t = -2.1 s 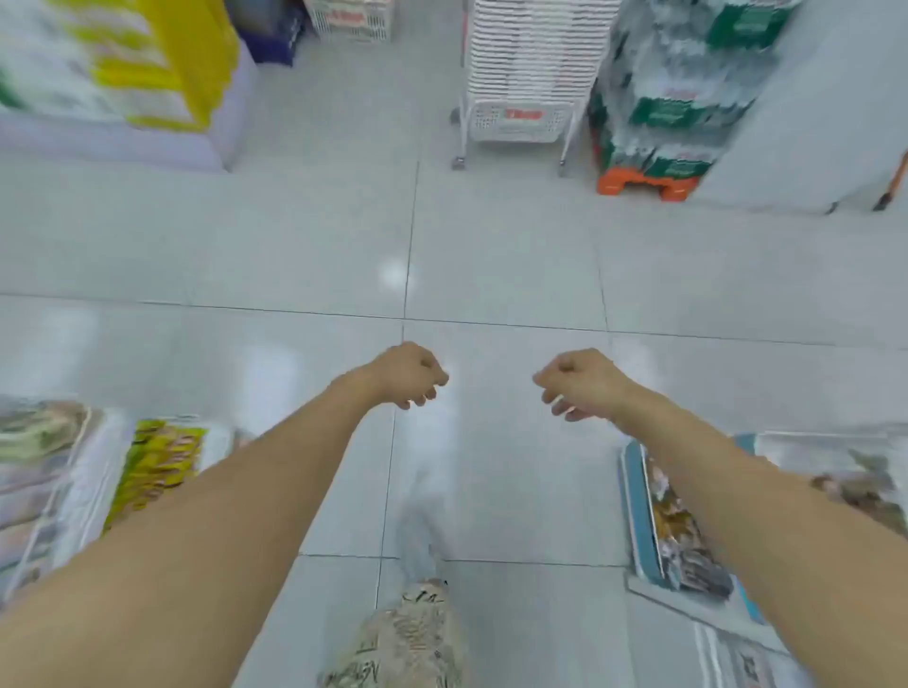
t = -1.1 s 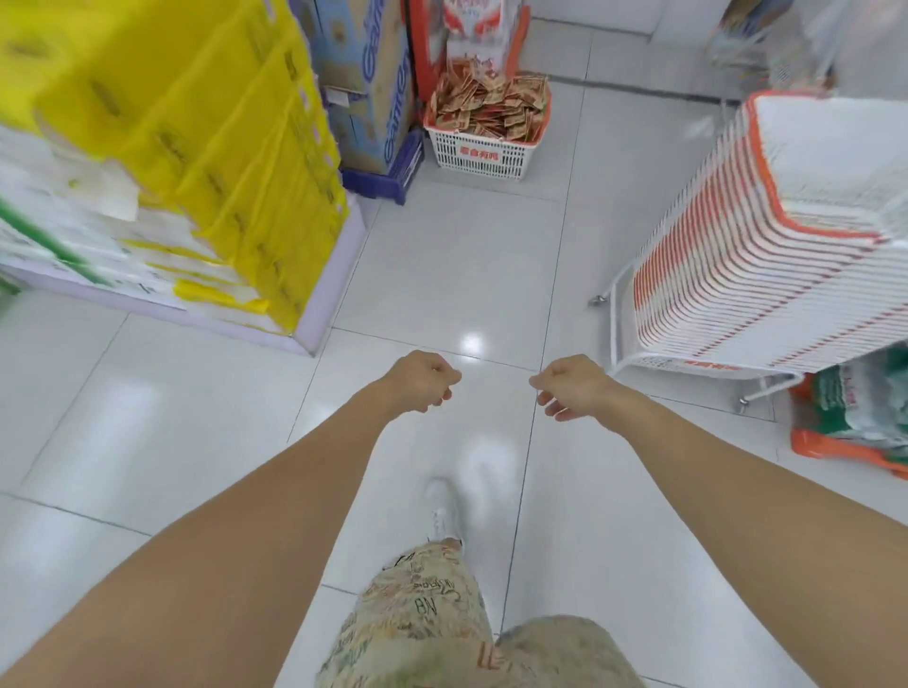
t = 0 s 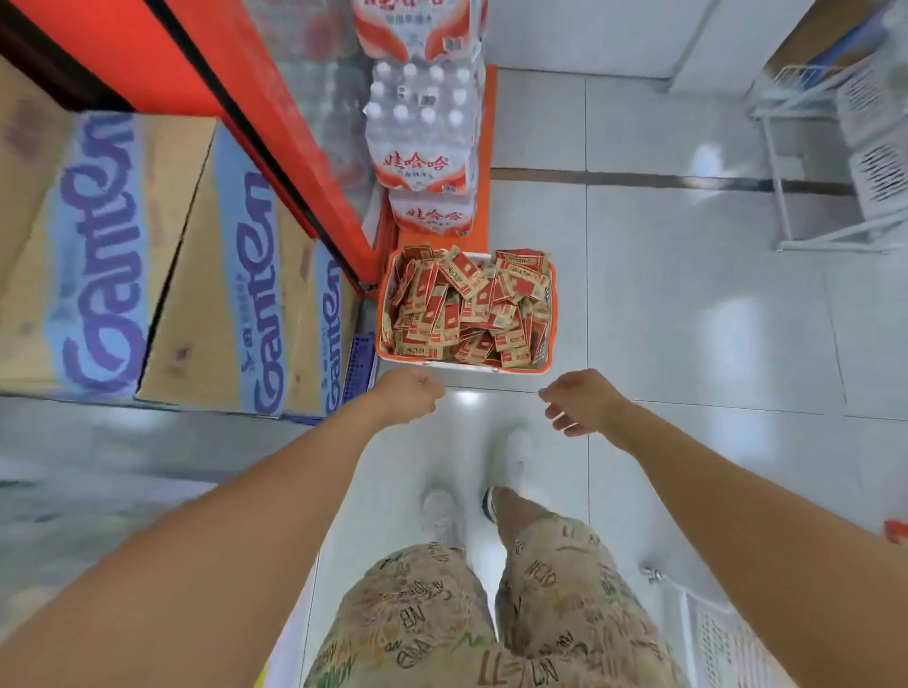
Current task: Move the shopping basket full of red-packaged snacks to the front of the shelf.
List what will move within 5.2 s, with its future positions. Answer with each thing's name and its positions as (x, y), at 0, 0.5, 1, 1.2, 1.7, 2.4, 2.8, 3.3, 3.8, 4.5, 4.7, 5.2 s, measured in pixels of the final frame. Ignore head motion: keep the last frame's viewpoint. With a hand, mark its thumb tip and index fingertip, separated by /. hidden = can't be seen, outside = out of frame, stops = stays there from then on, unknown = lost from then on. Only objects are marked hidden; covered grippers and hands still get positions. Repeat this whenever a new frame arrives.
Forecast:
white shopping basket with orange rim: (468, 309) (468, 309) (472, 319) (471, 320) (496, 319) (566, 414) (585, 603) outside outside outside outside outside
left hand: (442, 388)/(436, 399) (421, 294)/(421, 300) (387, 287)/(390, 308) (387, 292)/(389, 303) (410, 270)/(409, 277) (553, 300)/(549, 307) (643, 484)/(642, 493) outside outside outside outside outside
right hand: (542, 393)/(546, 402) (533, 306)/(537, 312) (547, 301)/(547, 317) (548, 303)/(549, 313) (584, 322)/(583, 332) (633, 538)/(618, 543) outside outside outside outside outside outside

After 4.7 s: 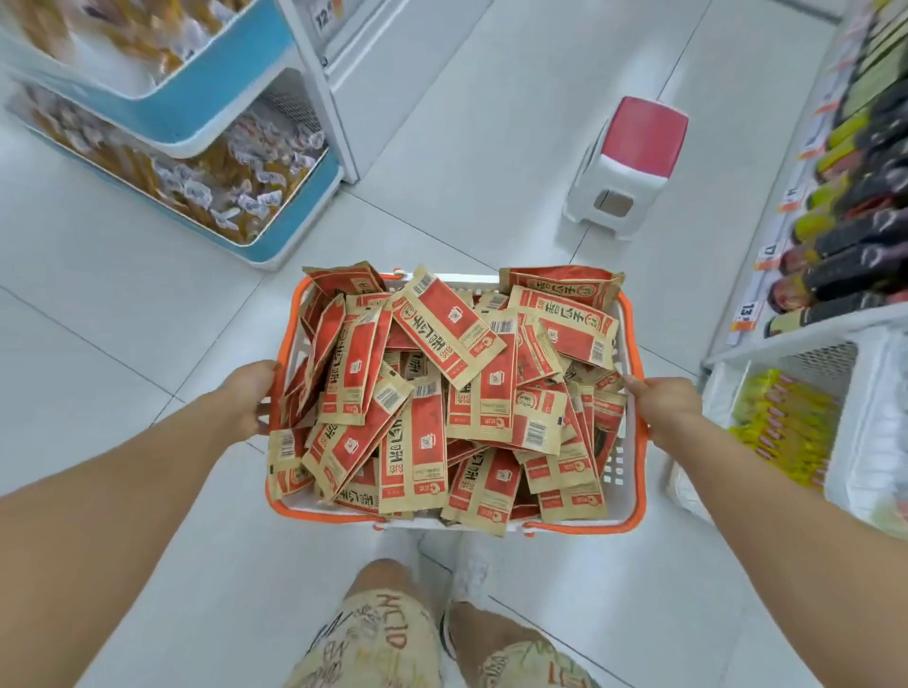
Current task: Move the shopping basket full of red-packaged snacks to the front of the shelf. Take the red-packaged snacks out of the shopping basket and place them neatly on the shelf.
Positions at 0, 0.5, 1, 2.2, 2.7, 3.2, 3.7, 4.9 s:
white shopping basket with orange rim: (458, 401) (511, 157) (533, 17) (481, 35) (468, 61) stops
red and tan sunflower seed packet: (445, 325) (445, 325) (445, 325) (445, 325) (445, 325) (445, 325) outside outside
left hand: (281, 371)/(294, 377) (370, 113)/(386, 116) (414, 1)/outside (423, 73)/(424, 64) (430, 97)/(428, 92) (418, 93)/(420, 94) outside outside
right hand: (620, 375)/(626, 402) (646, 121)/(652, 147) outside outside outside/(497, 2) outside/(501, 6) outside outside

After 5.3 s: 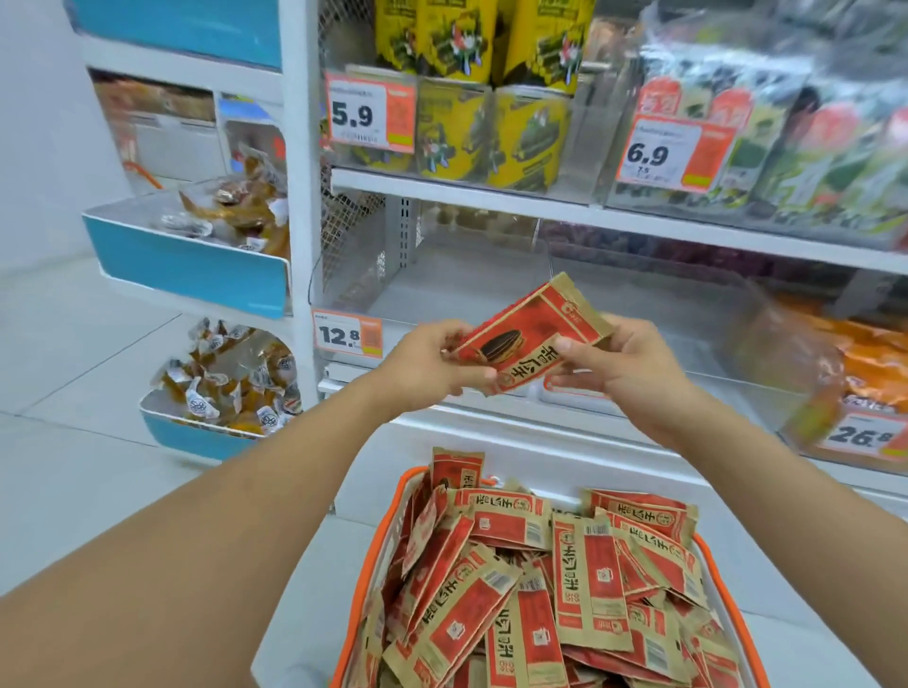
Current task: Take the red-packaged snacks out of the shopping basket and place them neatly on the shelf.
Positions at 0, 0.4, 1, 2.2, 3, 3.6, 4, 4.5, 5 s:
red and tan sunflower seed packet: (531, 336) (447, 279) (393, 257) stops
red and tan sunflower seed packet: (643, 511) (643, 511) (643, 511) (643, 511) (643, 511) (633, 513) (640, 487) (519, 369) (406, 263)
left hand: (495, 377)/(492, 350) (395, 310)/(385, 280) (366, 309)/(359, 280) (381, 320)/(377, 290) (472, 491)/(471, 468) (482, 494)/(486, 486) (498, 486)/(494, 472) (490, 389)/(493, 385) (366, 328)/(349, 286)
right hand: (555, 348)/(550, 342) (460, 277)/(460, 274) (397, 275)/(402, 262) (405, 258)/(421, 263) (585, 528)/(583, 506) (664, 515)/(666, 507) (662, 490)/(675, 486) (532, 398)/(517, 391) (420, 285)/(423, 277)

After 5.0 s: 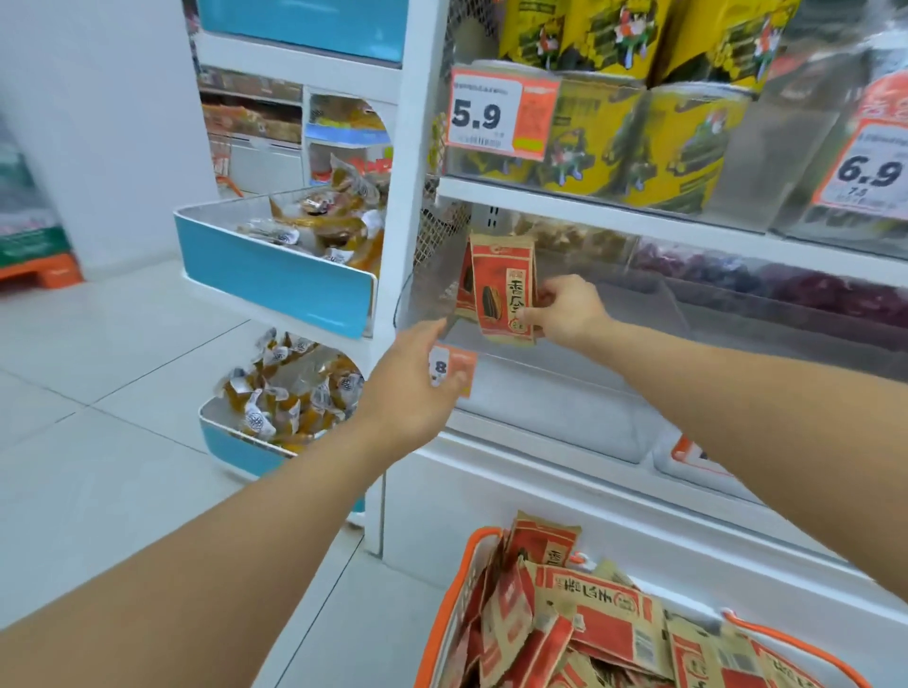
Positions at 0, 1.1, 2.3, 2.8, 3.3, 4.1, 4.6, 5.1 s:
red and tan sunflower seed packet: (504, 289) (483, 281) (483, 281) (483, 281) (483, 281) hidden hidden hidden
red and tan sunflower seed packet: (712, 661) (712, 661) outside (716, 475) (642, 347) (475, 285) (474, 285) (465, 279)
left hand: (465, 364)/(447, 312) (482, 354)/(475, 333) (665, 633)/(643, 602) (737, 469)/(732, 491) (612, 374)/(588, 341) (449, 353)/(447, 313) (455, 354)/(451, 314) (566, 403)/(554, 393)
right hand: (519, 316)/(522, 307) (503, 292)/(515, 273) (766, 675)/(754, 646) (746, 561)/(740, 558) (646, 387)/(640, 364) (474, 315)/(493, 310) (472, 310)/(485, 306) (563, 338)/(577, 338)

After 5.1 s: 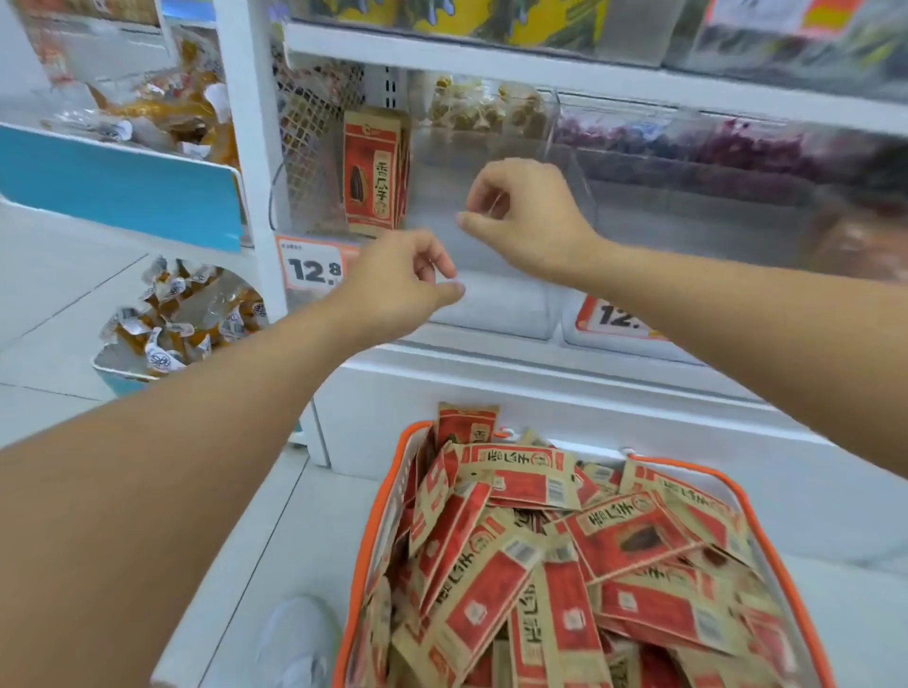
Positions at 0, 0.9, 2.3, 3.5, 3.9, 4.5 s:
red and tan sunflower seed packet: (629, 533) (677, 553) (382, 184) (367, 180) stops
red and tan sunflower seed packet: (691, 508) (691, 508) (691, 508) (691, 508) (691, 508) (656, 501)
left hand: (464, 287)/(449, 277) (553, 483)/(560, 488) (357, 256)/(346, 214) (390, 275)/(388, 250) (484, 483)/(474, 460) (542, 493)/(546, 461)
right hand: (456, 217)/(472, 217) (719, 590)/(689, 515) (391, 211)/(399, 201) (396, 169)/(418, 171) (624, 531)/(593, 467) (699, 544)/(707, 516)

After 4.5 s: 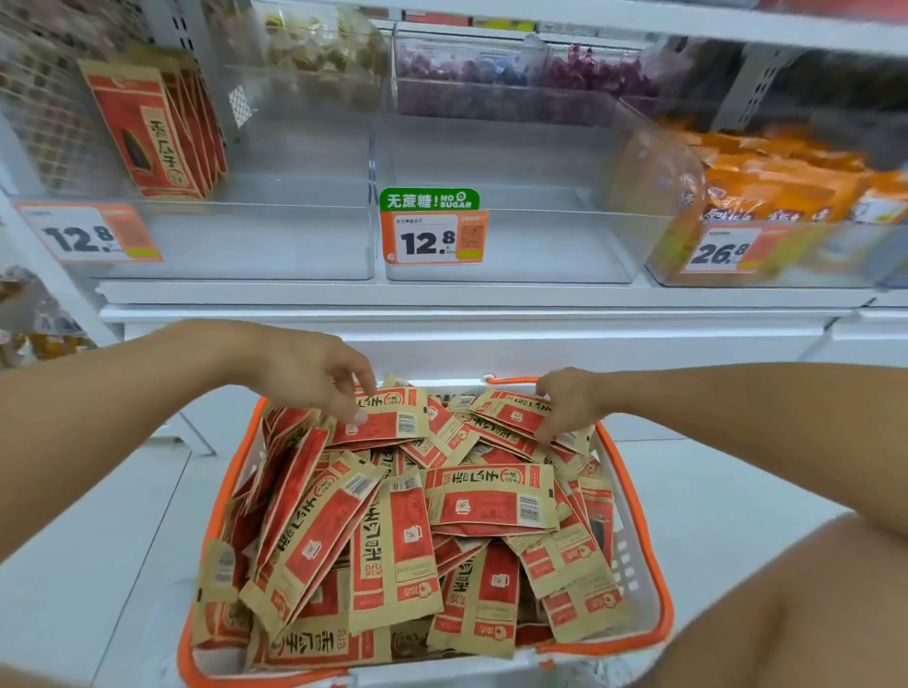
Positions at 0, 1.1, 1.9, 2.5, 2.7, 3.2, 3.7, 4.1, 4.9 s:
red and tan sunflower seed packet: (528, 417) (371, 248) (167, 148) (147, 140) (136, 138) (128, 137) stops
red and tan sunflower seed packet: (380, 416) (380, 416) (380, 416) (380, 416) (380, 416) (380, 416) (380, 416) (380, 416) (382, 395)
left hand: (360, 423)/(374, 394) (295, 225)/(292, 208) (91, 230)/(72, 205) (102, 230)/(87, 216) (108, 229)/(100, 213) (125, 226)/(120, 207) (223, 281)/(221, 280) (336, 395)/(328, 400) (311, 383)/(298, 388)
right hand: (532, 441)/(545, 417) (340, 259)/(325, 251) (160, 183)/(180, 175) (156, 180)/(165, 168) (152, 171)/(167, 162) (165, 182)/(173, 160) (199, 119)/(189, 108) (443, 445)/(436, 402) (420, 383)/(434, 389)

